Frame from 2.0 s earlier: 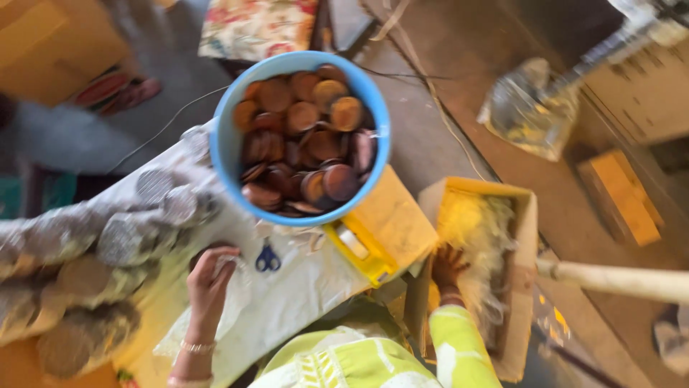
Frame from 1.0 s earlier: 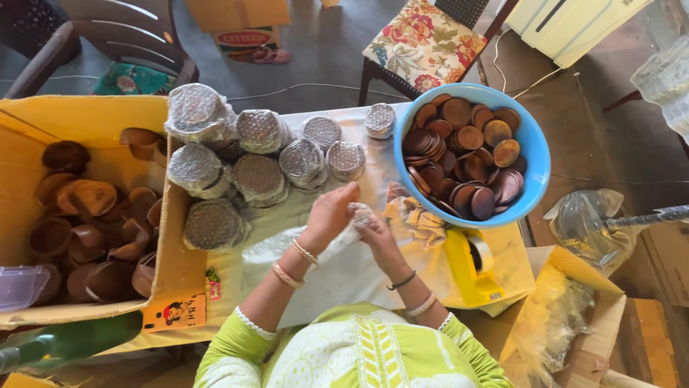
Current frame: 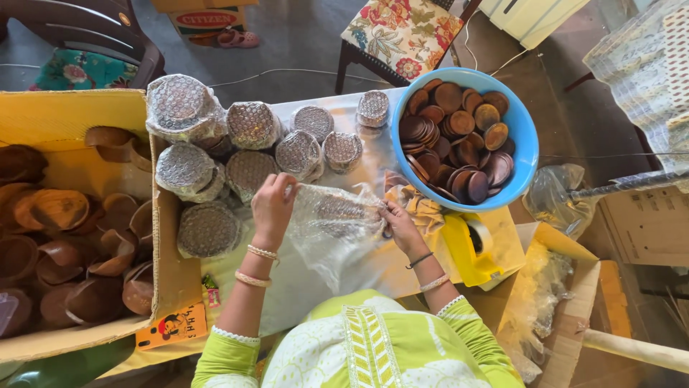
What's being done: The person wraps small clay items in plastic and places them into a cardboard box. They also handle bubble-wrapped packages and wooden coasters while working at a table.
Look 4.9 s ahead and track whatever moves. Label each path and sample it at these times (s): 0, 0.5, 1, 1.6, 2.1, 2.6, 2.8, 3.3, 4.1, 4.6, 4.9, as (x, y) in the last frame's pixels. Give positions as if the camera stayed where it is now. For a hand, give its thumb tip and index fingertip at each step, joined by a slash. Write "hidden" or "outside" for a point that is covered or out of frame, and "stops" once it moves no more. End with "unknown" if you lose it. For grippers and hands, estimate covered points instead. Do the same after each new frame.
clear bubble wrap sheet: (336, 228) (354, 222) (351, 226) (349, 240) (338, 229) (328, 227) (330, 228) (330, 230) (334, 227) (343, 226) (343, 224)
blue-handled scissors: (383, 224) (383, 224) (383, 224) (383, 224) (383, 224) (380, 218) (389, 229) (404, 263) (409, 273) (416, 236) (416, 236)
left hand: (299, 183)/(291, 181) (349, 254)/(353, 219) (334, 242)/(343, 219) (360, 221)/(360, 205) (356, 239)/(360, 229) (362, 241)/(366, 231) (364, 243)/(366, 230) (378, 253)/(372, 229) (376, 260)/(374, 233) (375, 270)/(375, 246) (376, 275)/(384, 253)
right hand: (380, 207)/(375, 203) (372, 219)/(372, 215) (387, 230)/(386, 228) (367, 289)/(365, 266) (366, 241)/(381, 212) (381, 235)/(379, 226) (387, 235)/(391, 230) (404, 272)/(403, 254) (399, 280)/(409, 267) (384, 233)/(386, 229) (380, 217)/(385, 216)

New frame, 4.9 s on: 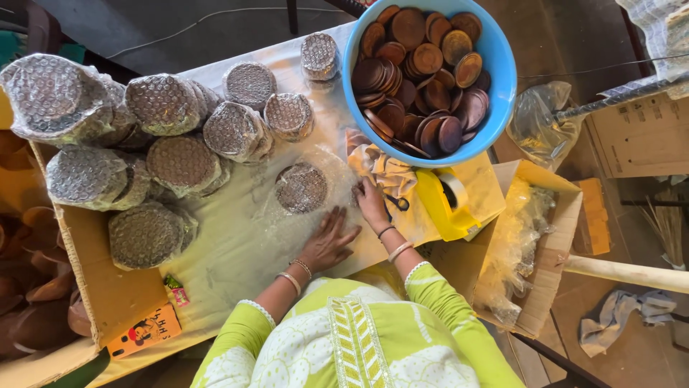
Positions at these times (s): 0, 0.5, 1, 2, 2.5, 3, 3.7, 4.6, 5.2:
clear bubble wrap sheet: (312, 200) (312, 203) (308, 205) (314, 213) (315, 203) (333, 254) (309, 233) (326, 216) (326, 217)
left hand: (352, 251)/(359, 227) (350, 228)/(350, 217) (353, 229)/(345, 199) (326, 260)/(326, 245) (325, 250)/(317, 215) (306, 260)/(307, 251) (329, 283)/(337, 274) (328, 252)/(330, 222) (325, 254)/(334, 221)
right hand: (352, 187)/(358, 185) (351, 190)/(355, 184) (349, 195)/(359, 190) (361, 205)/(367, 201) (345, 240)/(346, 212) (363, 239)/(362, 235) (372, 215)/(367, 218) (371, 242)/(378, 236) (380, 244)/(377, 241)

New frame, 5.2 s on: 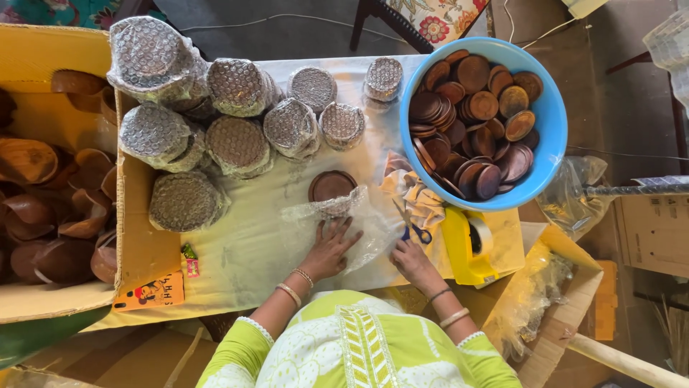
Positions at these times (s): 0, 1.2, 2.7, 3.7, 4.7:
clear bubble wrap sheet: (351, 224) (330, 216) (351, 225) (346, 222) (354, 210)
small stack of wooden coasters: (333, 193) (328, 188) (356, 182) (353, 213) (353, 216)
left hand: (342, 260)/(358, 230) (339, 261)/(336, 253) (347, 245)/(354, 237) (345, 261)/(354, 252) (331, 183)/(322, 180)
right hand: (397, 263)/(394, 260) (331, 184)/(340, 159) (361, 180)/(370, 164) (362, 228)/(358, 224) (355, 234)/(357, 226)

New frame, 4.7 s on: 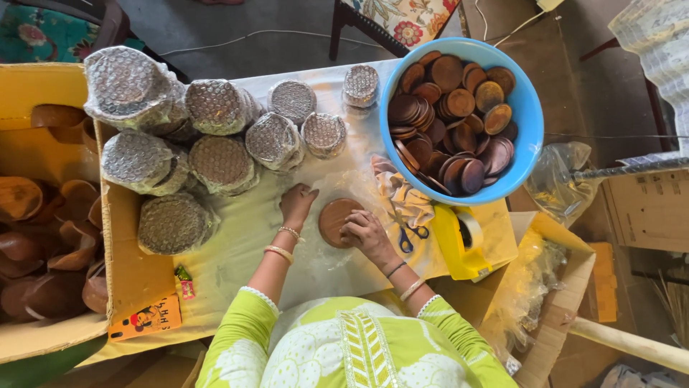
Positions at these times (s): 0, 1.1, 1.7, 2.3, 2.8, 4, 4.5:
left hand: (318, 191)/(309, 189) (329, 221)/(333, 205) (336, 216)/(331, 210) (339, 237)/(345, 226) (339, 240)/(349, 223) (341, 233)/(346, 224) (343, 230)/(343, 227)
right hand: (344, 240)/(345, 232) (354, 206)/(350, 203) (351, 204)/(351, 198) (368, 224)/(366, 217) (375, 248)/(373, 242) (345, 210)/(346, 196) (338, 185)/(355, 166)

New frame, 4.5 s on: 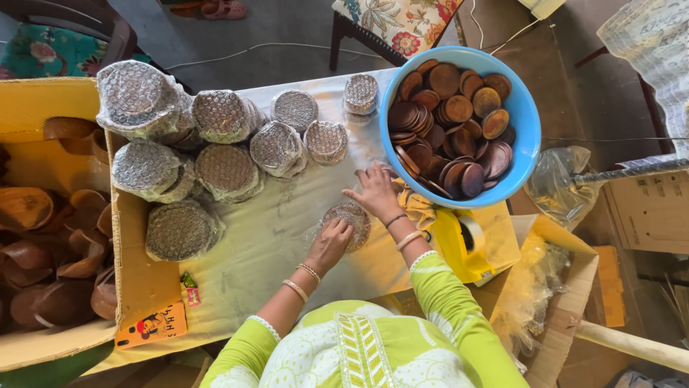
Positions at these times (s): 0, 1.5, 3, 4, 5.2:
left hand: (349, 236)/(349, 233) (345, 234)/(357, 213) (347, 237)/(352, 214) (352, 238)/(351, 206) (346, 244)/(357, 215)
right hand: (344, 192)/(359, 173) (357, 238)/(353, 228) (358, 234)/(359, 221) (358, 227)/(361, 205) (357, 249)/(357, 229)

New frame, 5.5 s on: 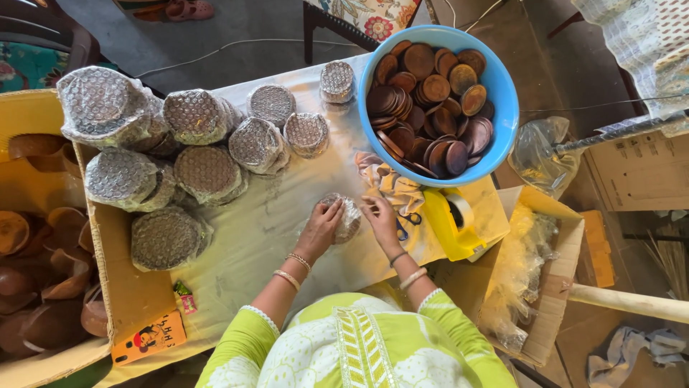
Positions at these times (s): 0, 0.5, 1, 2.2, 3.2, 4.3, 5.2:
left hand: (334, 230)/(344, 204) (335, 229)/(346, 211) (335, 227)/(345, 211) (332, 214)/(338, 202) (344, 196)/(349, 183) (349, 196)/(344, 186) (354, 193)/(349, 186)
right hand: (362, 207)/(364, 198) (350, 210)/(356, 199) (365, 210)/(365, 210) (355, 221)/(355, 204) (361, 206)/(362, 203) (361, 199)/(362, 185) (356, 204)/(356, 196)

